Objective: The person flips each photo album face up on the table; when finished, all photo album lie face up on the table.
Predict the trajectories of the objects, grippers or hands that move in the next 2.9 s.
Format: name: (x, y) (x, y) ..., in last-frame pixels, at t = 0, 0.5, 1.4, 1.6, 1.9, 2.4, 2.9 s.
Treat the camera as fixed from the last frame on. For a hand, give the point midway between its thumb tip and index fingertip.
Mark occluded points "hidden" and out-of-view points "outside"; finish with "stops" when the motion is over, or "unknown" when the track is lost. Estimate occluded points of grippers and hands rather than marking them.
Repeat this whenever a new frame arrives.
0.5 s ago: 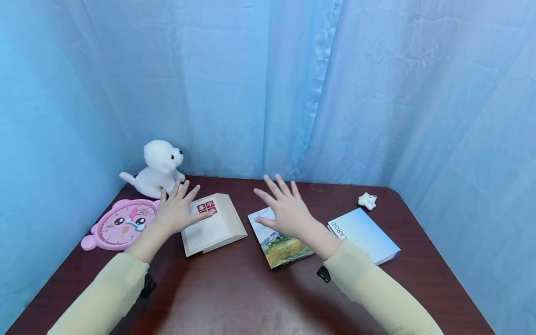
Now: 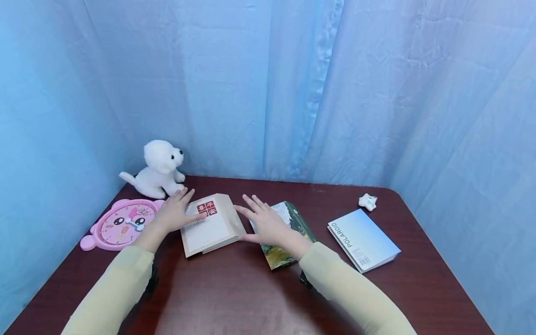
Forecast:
left hand: (204, 202) (210, 207) (210, 204) (209, 200) (209, 196) (215, 191) (215, 189)

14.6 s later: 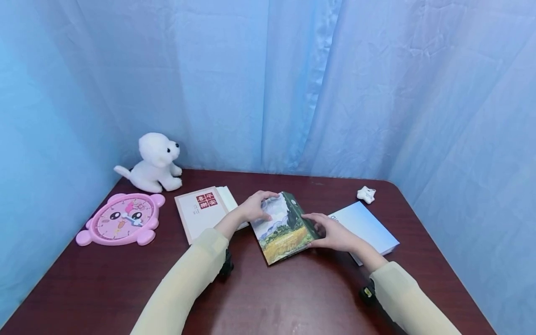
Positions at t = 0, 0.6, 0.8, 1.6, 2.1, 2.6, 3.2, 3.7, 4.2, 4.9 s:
photo album with landscape painting cover: (283, 228) (285, 227) (286, 226) (289, 223) (295, 212) (301, 204) (302, 200) (296, 202) (296, 205) (299, 206)
left hand: (280, 206) (280, 201) (281, 199) (283, 189) (284, 179) (283, 174) (285, 176) (285, 175) (281, 181) (282, 184)
right hand: (307, 229) (309, 226) (312, 226) (315, 228) (317, 224) (323, 215) (319, 217) (312, 220) (309, 226) (306, 226)

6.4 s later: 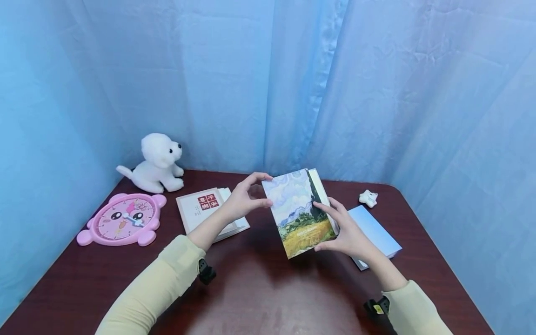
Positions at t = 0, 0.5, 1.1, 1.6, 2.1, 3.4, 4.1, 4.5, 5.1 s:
photo album with landscape painting cover: (299, 212) (295, 217) (288, 223) (286, 226) stops
left hand: (277, 190) (274, 198) (270, 204) (268, 207) (266, 210) (323, 226) (337, 232) (341, 233) (341, 236)
right hand: (317, 224) (312, 227) (304, 230) (302, 232) (301, 233) (377, 217) (379, 227) stops

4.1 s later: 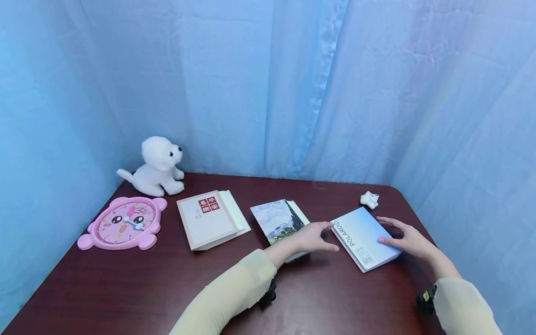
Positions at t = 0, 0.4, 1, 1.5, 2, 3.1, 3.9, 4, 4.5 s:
blue and white Polaroid photo album: (366, 238) (366, 238) (366, 240) (368, 235) (372, 219) (357, 205) (351, 205) (350, 204) (347, 201)
left hand: (339, 234) (342, 234) (343, 237) (344, 235) (349, 217) (345, 191) (346, 188) (346, 188) (343, 185)
right hand: (381, 228) (380, 228) (381, 227) (383, 220) (385, 208) (371, 200) (359, 202) (358, 203) (355, 204)

